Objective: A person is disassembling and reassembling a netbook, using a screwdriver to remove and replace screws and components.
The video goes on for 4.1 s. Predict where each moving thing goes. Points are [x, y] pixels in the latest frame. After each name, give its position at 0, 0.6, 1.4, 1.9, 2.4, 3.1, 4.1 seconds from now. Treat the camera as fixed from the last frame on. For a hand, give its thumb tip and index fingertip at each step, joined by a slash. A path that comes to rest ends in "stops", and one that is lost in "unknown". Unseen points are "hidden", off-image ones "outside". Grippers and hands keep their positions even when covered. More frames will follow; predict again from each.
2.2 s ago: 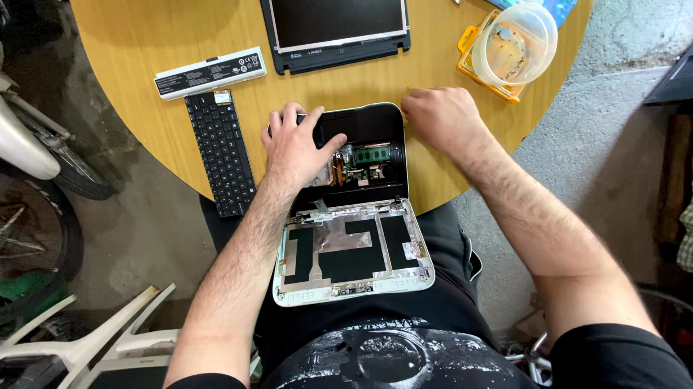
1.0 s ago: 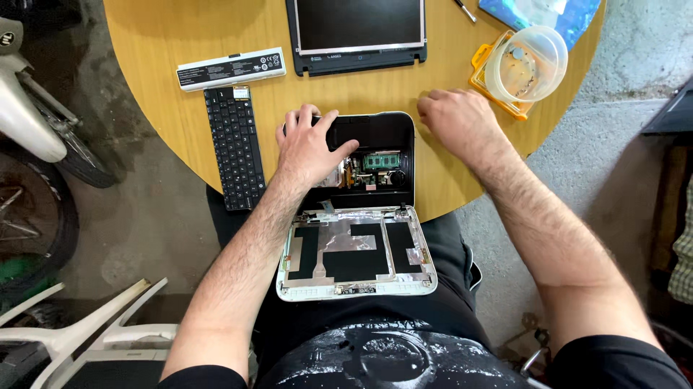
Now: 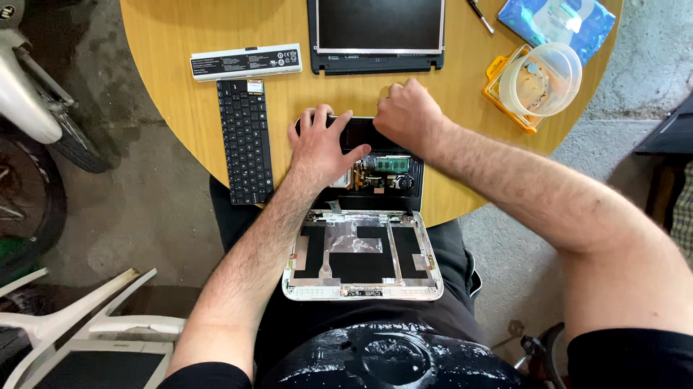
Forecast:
opened black and white netbook chassis: [362, 209] [363, 210] [362, 211] [365, 212] [371, 225] stops
orange-handled screwdriver: hidden [407, 96] [387, 82] [407, 85] [406, 104] [434, 99] [398, 119]
left hand: [366, 149]/[347, 118] [369, 147]/[351, 117] [369, 147]/[345, 117] [338, 146]/[318, 118] [339, 161]/[325, 135] [328, 152]/[322, 137] [330, 153]/[323, 142]
right hand: [391, 119]/[395, 126] [405, 110]/[392, 91] [384, 94]/[387, 58] [392, 103]/[405, 91] [394, 117]/[412, 106] [419, 103]/[424, 102] [391, 134]/[407, 126]

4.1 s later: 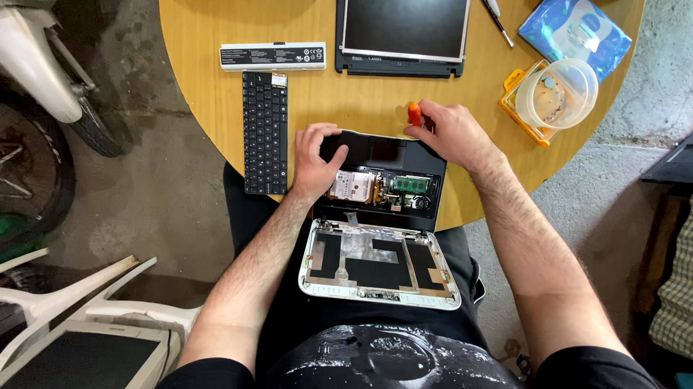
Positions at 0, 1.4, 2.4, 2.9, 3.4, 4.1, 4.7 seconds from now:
orange-handled screwdriver: [415, 118] [430, 110] [408, 151] [406, 152] [397, 153] [370, 108] [371, 110]
left hand: [346, 147]/[340, 135] [340, 141]/[331, 126] [369, 173]/[372, 178] [371, 176]/[374, 182] [372, 175]/[373, 184] [338, 137]/[335, 125] [331, 136]/[334, 127]
right hand: [407, 132]/[424, 125] [437, 118]/[443, 121] [414, 134]/[400, 151] [399, 142]/[402, 147] [383, 154]/[385, 152] [352, 117]/[359, 107] [355, 122]/[360, 111]

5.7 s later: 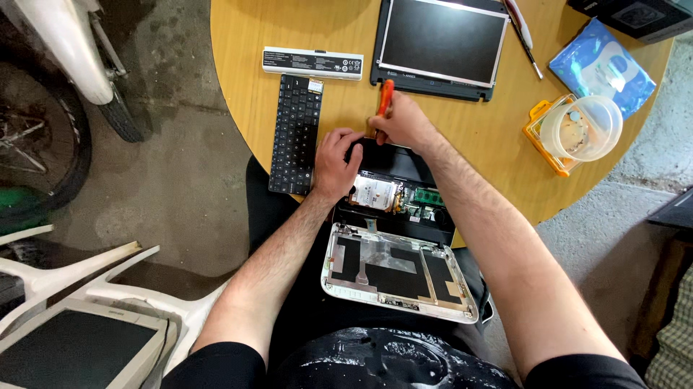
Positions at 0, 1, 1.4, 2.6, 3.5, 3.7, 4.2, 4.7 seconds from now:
orange-handled screwdriver: [384, 106] [396, 116] [401, 116] [399, 115] [460, 143] [447, 150] [444, 147] [478, 151]
left hand: [359, 144]/[364, 135] [359, 144]/[362, 140] [358, 144]/[361, 140] [359, 145]/[361, 140] [378, 161]/[370, 150] [388, 170]/[380, 154] [391, 168]/[381, 151] [358, 153]/[348, 145]
right hand: [371, 123]/[380, 112] [383, 129]/[388, 123] [388, 129]/[394, 124] [383, 130]/[392, 126] [444, 153]/[460, 155] [437, 160]/[453, 161] [436, 159]/[450, 161] [473, 150]/[464, 152]

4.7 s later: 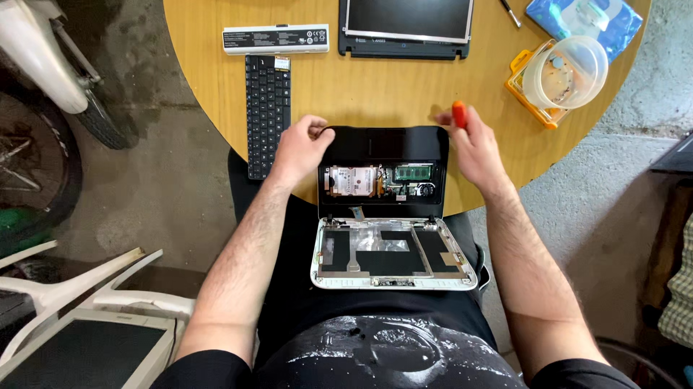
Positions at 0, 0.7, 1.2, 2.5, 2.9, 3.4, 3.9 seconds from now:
orange-handled screwdriver: [459, 117] [449, 169] [417, 188] [400, 188] stops
left hand: [337, 134]/[327, 127] [333, 150]/[327, 137] [380, 189]/[376, 184] stops
right hand: [453, 117]/[445, 119] [433, 178]/[432, 173] [410, 193]/[413, 186] [405, 187]/[408, 189] [404, 190]/[404, 186] [404, 188]/[410, 189] [402, 188]/[409, 190]

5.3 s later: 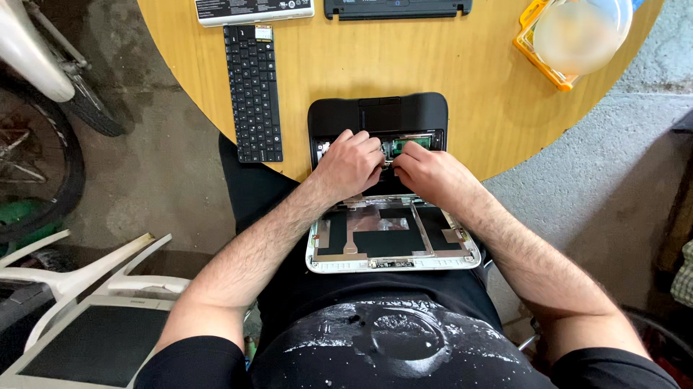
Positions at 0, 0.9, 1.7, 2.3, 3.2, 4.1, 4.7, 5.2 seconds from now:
orange-handled screwdriver: [394, 165] [396, 164] [396, 165] [393, 165] [395, 163] [398, 160] [430, 165] [435, 163]
right hand: [399, 168]/[404, 169] [403, 168]/[410, 170] [403, 167]/[410, 167] [400, 169]/[406, 168] [404, 164]/[411, 165] [400, 161]/[406, 160] [421, 169]/[422, 162] [417, 175]/[434, 168]

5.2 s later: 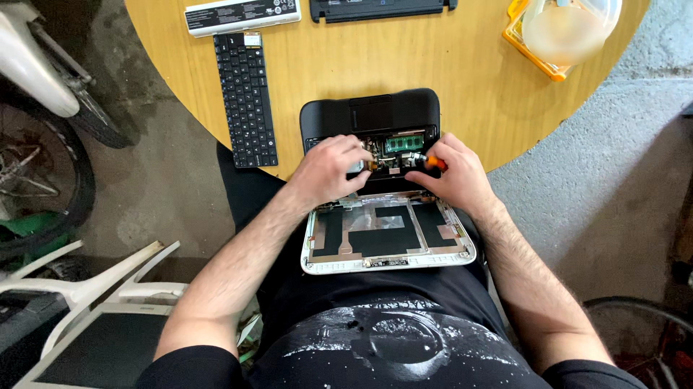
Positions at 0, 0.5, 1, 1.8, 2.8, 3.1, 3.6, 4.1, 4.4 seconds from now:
orange-handled screwdriver: [430, 161] [378, 167] [377, 160] [417, 128] [412, 130] [416, 126] [401, 126] [359, 116] [387, 104]
silver hard drive in caddy: [355, 163] [341, 159] [344, 159] [342, 159] [334, 161] [327, 152] [343, 149] [315, 143] [264, 105]
left hand: [366, 172]/[368, 162] [310, 177]/[305, 162] [325, 165]/[310, 170] [316, 167]/[309, 175] [306, 163]/[314, 164] [284, 152]/[279, 169] [317, 160]/[297, 127] [311, 166]/[301, 120] [260, 130]/[249, 85]
right hand: [412, 173]/[429, 166] [380, 169]/[380, 163] [376, 171]/[384, 162] [407, 133]/[399, 107] [405, 137]/[397, 109] [401, 137]/[395, 112] [371, 144]/[375, 140] [335, 136]/[337, 130] [360, 118]/[362, 111]

